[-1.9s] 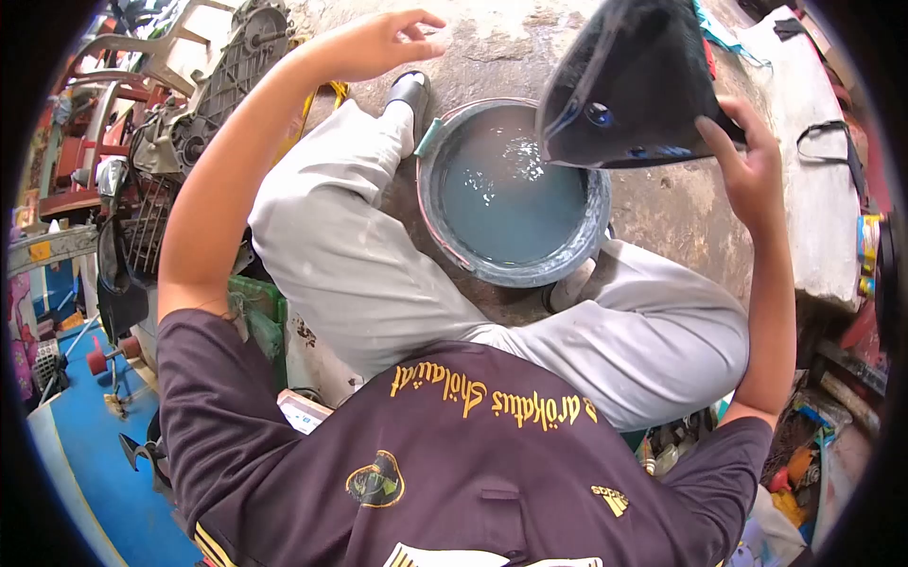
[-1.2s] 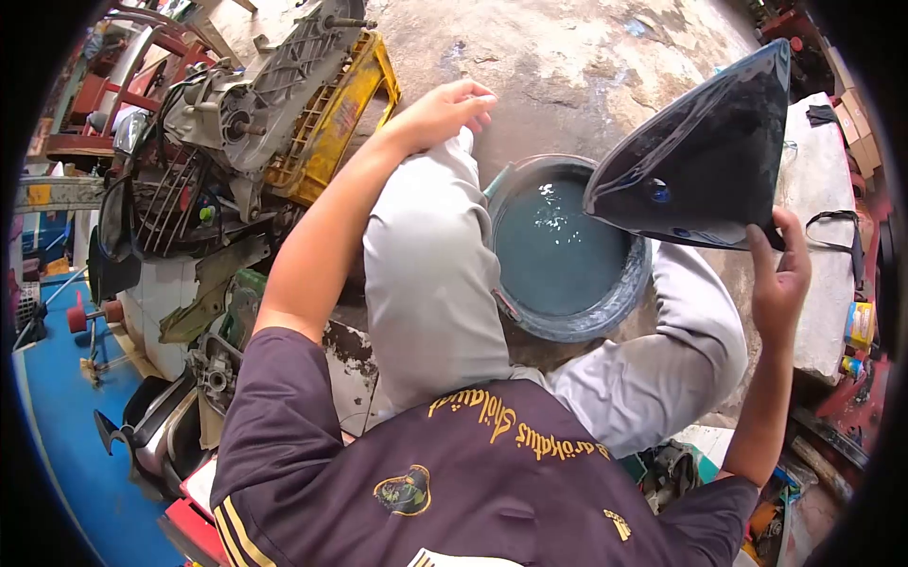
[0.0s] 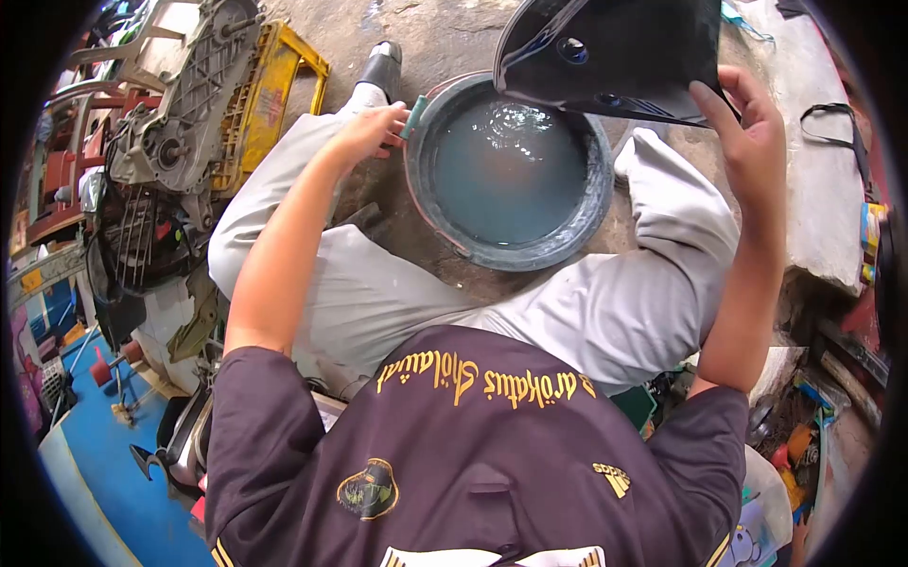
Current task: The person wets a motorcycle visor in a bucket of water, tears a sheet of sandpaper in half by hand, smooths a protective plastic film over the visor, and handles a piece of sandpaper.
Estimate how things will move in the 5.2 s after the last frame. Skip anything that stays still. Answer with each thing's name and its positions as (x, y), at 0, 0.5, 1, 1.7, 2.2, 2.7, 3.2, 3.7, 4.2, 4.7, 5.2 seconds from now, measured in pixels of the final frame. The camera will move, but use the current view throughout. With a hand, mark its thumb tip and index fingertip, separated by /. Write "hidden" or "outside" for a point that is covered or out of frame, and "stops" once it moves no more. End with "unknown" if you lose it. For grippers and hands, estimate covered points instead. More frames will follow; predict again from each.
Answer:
black glossy motorcycle visor: (617, 60) (536, 96) (517, 112) (505, 164) (493, 159) stops
large sandpaper sheet: (363, 220) (363, 220) (363, 220) (363, 220) (363, 220) (363, 220) (363, 220) (364, 233) (346, 214) (344, 212) (404, 172)
left hand: (402, 109)/(413, 123) (381, 194)/(385, 187) (406, 154)/(404, 136) (390, 159)/(392, 141) (318, 182)/(315, 162) (281, 194)/(277, 183) (291, 204)/(283, 185) (287, 199)/(283, 179) (295, 201)/(289, 178) (307, 208)/(313, 203) (367, 116)/(367, 99)
right hand: (694, 87)/(694, 78) (606, 118)/(616, 106) (564, 135)/(574, 117) (530, 168)/(523, 158) (519, 175)/(521, 146) (345, 227)/(346, 213) (376, 225)/(378, 210) (378, 223)/(369, 205) (357, 218)/(355, 205) (371, 220)/(373, 200) (446, 140)/(439, 90)

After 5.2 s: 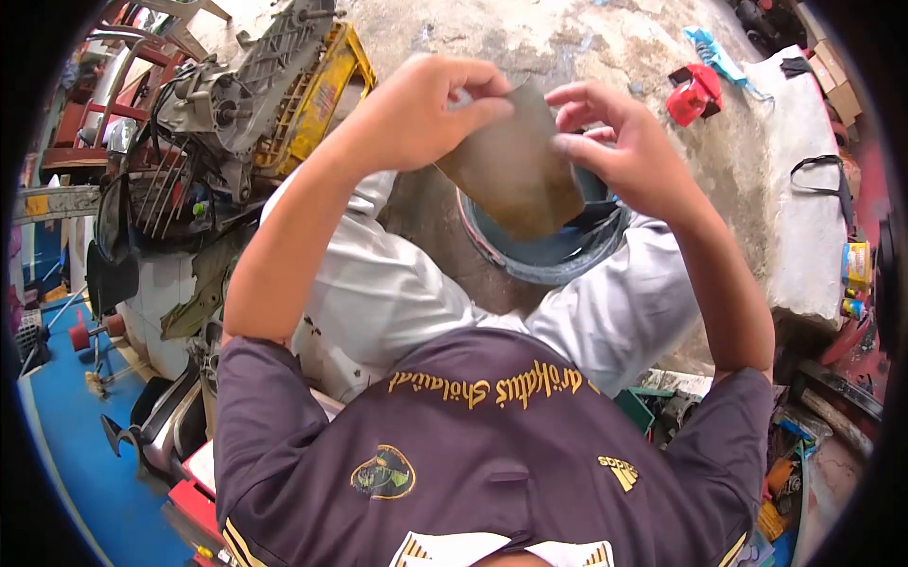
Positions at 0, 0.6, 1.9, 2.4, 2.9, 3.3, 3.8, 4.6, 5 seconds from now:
dark grey plastic bucket: (546, 234) (546, 234) (546, 234) (546, 234) (549, 196) (550, 186) (542, 151) stops
large sandpaper sheet: (514, 163) (394, 156) (447, 188) stops
left hand: (499, 113)/(494, 101) (324, 155)/(327, 147) (380, 159)/(381, 146) (466, 182)/(453, 167) (478, 172)/(470, 174) (479, 153)/(470, 159) (480, 108)/(464, 111) (480, 83)/(454, 67) (614, 55)/(611, 39)
right hand: (559, 143)/(550, 110) (406, 140)/(414, 126) (449, 160)/(450, 150) (667, 188)/(666, 185) (649, 192)/(614, 206) (657, 187)/(619, 202) (655, 163)/(615, 170) (646, 153)/(627, 162) (642, 97)/(642, 102)

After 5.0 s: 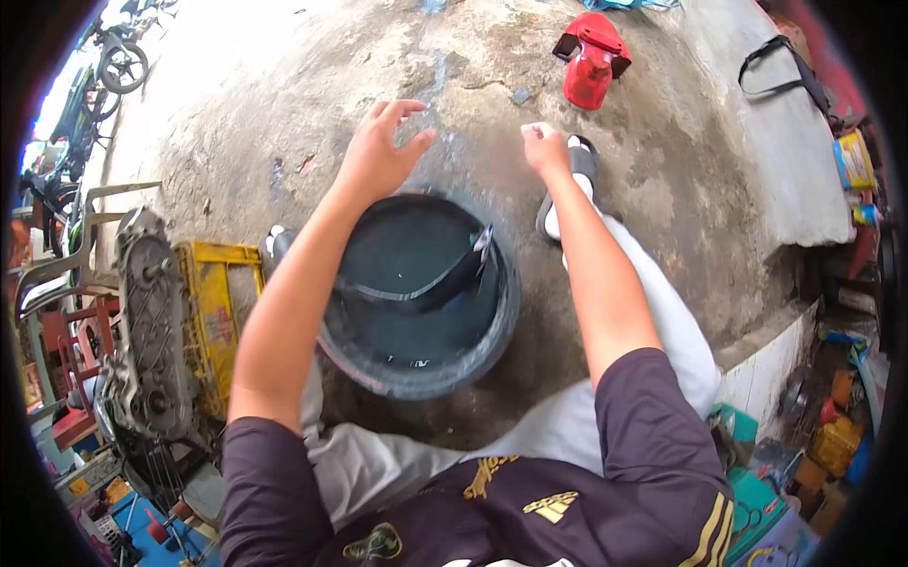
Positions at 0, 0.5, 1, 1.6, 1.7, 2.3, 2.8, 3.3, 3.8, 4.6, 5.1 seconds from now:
small sandpaper piece: (521, 96) (521, 96) (494, 89) (374, 324) (416, 415) (459, 342) (454, 288) (431, 326) (410, 310) (389, 317) (373, 326)
left hand: (431, 137)/(419, 110) (430, 115)/(425, 102) (409, 115)/(408, 101) (312, 407)/(312, 381) (359, 504)/(346, 468) (373, 410)/(372, 380) (350, 357)/(352, 342) (384, 391)/(374, 370) (367, 368)/(362, 358) (361, 370)/(355, 352) (346, 381)/(347, 355)
right hand: (522, 125)/(527, 127) (499, 115)/(512, 102) (499, 84)/(510, 71) (395, 488)/(289, 363) (431, 546)/(346, 501) (430, 440)/(408, 373) (447, 363)/(420, 283) (433, 369)/(438, 341) (402, 356)/(395, 327) (390, 360)/(370, 350) (375, 395)/(341, 384)

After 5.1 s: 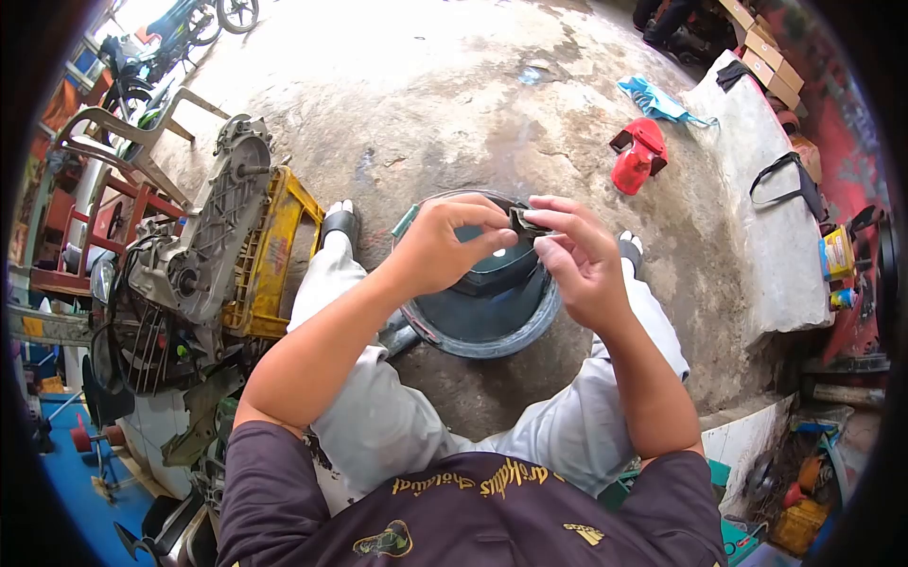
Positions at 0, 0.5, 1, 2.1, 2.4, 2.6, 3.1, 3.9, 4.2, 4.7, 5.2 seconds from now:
black glossy motorcycle visor: (494, 276) (494, 276) (494, 276) (494, 276) (494, 276) (494, 276) (494, 276) (507, 258) (495, 188) (498, 199) (481, 258)
small sandpaper piece: (526, 223) (525, 235) (522, 228) (529, 208) (532, 216) (532, 221) (616, 180) (627, 188) (619, 204) (605, 171) (600, 184)
left hand: (512, 239)/(508, 232) (510, 241)/(502, 235) (504, 234)/(500, 223) (509, 217)/(510, 214) (512, 232)/(507, 222) (508, 239)/(506, 225) (493, 245)/(492, 206) (516, 239)/(512, 224) (471, 177)/(461, 153) (466, 172)/(469, 147) (464, 206)/(455, 181)
right hand: (540, 240)/(531, 221) (537, 247)/(541, 216) (538, 241)/(539, 217) (528, 228)/(523, 215) (534, 232)/(534, 230) (535, 235)/(533, 231) (614, 191)/(612, 182) (627, 198)/(629, 182) (620, 215)/(623, 203) (602, 179)/(605, 171) (603, 192)/(606, 180)

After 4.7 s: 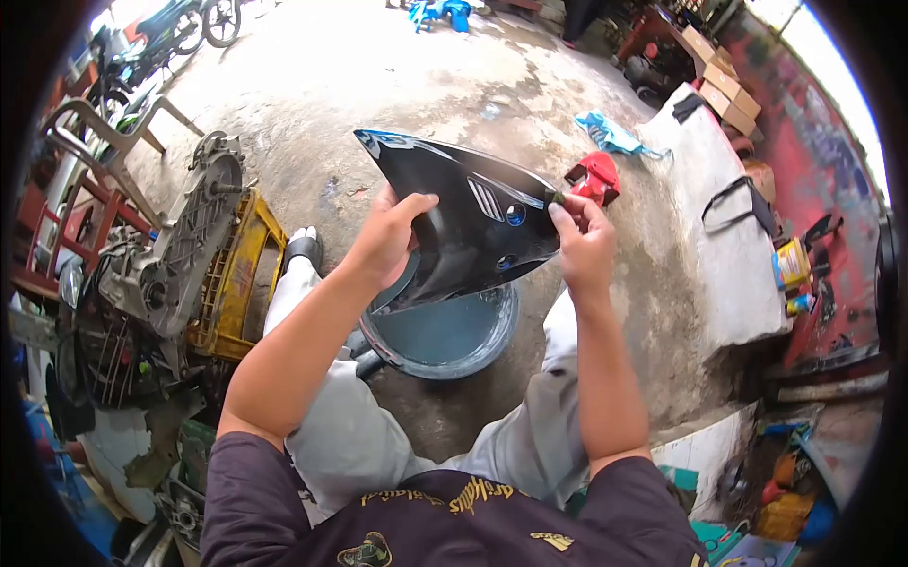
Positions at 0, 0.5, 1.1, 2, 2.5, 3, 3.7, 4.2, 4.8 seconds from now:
black glossy motorcycle visor: (461, 224) (441, 282) (459, 319) stops
small sandpaper piece: (558, 200) (553, 212) (536, 267) (491, 303) (501, 321) stops
left hand: (433, 199)/(436, 177) (426, 234)/(418, 210) (453, 301)/(465, 250) (428, 328)/(457, 274) (429, 329)/(458, 275) (426, 327)/(458, 275) (430, 331)/(464, 278) (429, 332)/(465, 278) (427, 327)/(471, 287)
right hand: (555, 208)/(557, 200) (555, 219)/(558, 208) (533, 266)/(534, 259) (495, 309)/(496, 302) (506, 323)/(503, 318) (504, 317)/(501, 312) (510, 318)/(503, 313) (511, 327)/(506, 325) (507, 322)/(502, 318)

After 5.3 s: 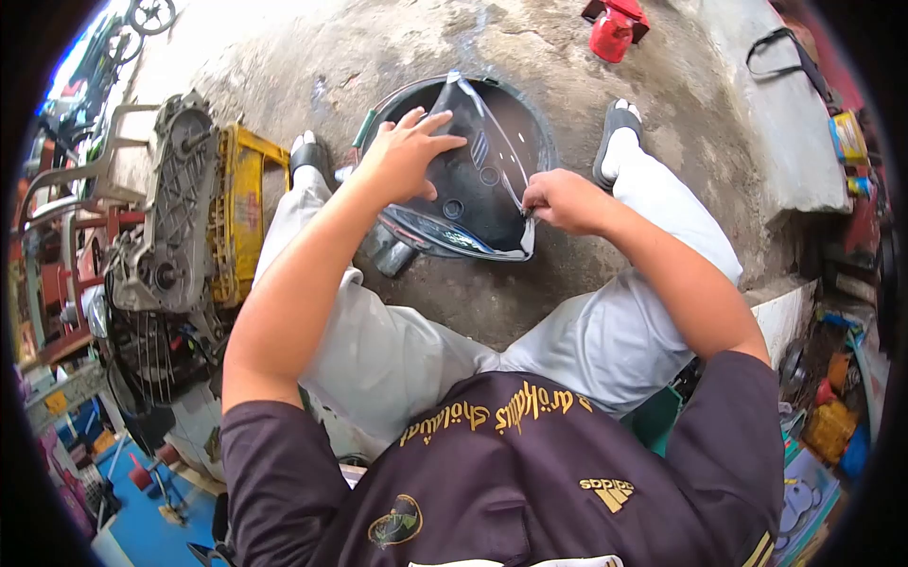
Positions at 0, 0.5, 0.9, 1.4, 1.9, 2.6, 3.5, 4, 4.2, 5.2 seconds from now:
black glossy motorcycle visor: (465, 181) (446, 176) stops
small sandpaper piece: (526, 210) (498, 218) (492, 193) (495, 211) (493, 181) (496, 228) (495, 220) (496, 207) (496, 226) (529, 225)
left hand: (421, 193)/(463, 140) (440, 202)/(449, 129) (434, 202)/(452, 127) unknown
right hand: (539, 213)/(529, 207) (508, 223)/(503, 218) (500, 196)/(495, 192) (504, 209)/(498, 205) (501, 184)/(496, 178) (508, 226)/(504, 223) (505, 227)/(504, 226) (509, 218)/(503, 214) (508, 231)/(505, 228) (522, 229)/(527, 216)

